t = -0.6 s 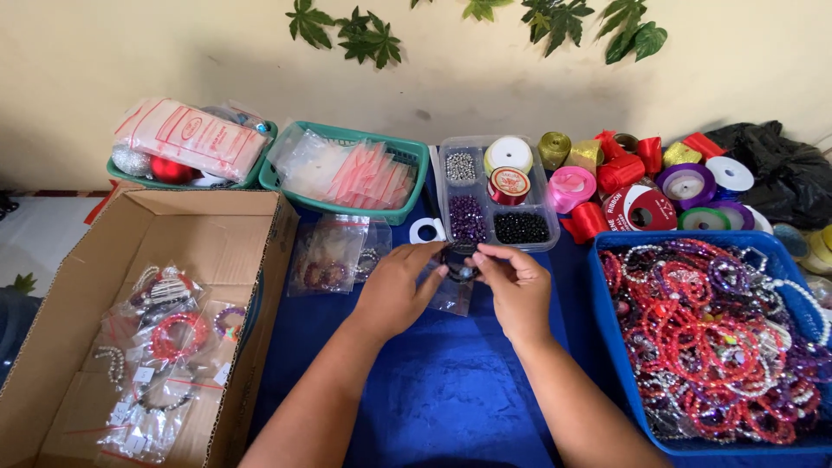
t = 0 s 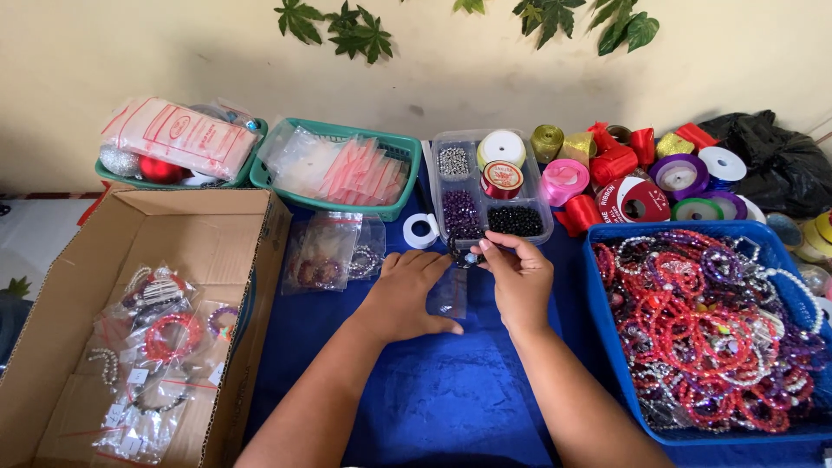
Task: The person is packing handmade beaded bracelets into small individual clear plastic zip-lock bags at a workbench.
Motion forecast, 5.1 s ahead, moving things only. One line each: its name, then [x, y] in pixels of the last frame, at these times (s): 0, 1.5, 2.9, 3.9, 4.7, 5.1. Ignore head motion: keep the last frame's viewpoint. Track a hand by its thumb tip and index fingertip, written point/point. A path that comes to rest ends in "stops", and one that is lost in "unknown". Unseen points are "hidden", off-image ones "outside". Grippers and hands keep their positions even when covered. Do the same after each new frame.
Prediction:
black beaded bracelet: [465, 252] [453, 253] [442, 273] [446, 289] [450, 308] [449, 308]
small clear zip-lock bag: [447, 291] [428, 288] [436, 282] [449, 274] [452, 294] [452, 295]
left hand: [456, 329]/[449, 258] [446, 273]/[432, 236] [428, 249]/[419, 241] [429, 249]/[438, 255] [439, 260]/[444, 263] [439, 259]/[445, 258]
right hand: [484, 244]/[486, 234] [477, 253]/[477, 243] [463, 257]/[467, 235] [460, 257]/[476, 231] [456, 263]/[476, 225] [458, 264]/[478, 226]

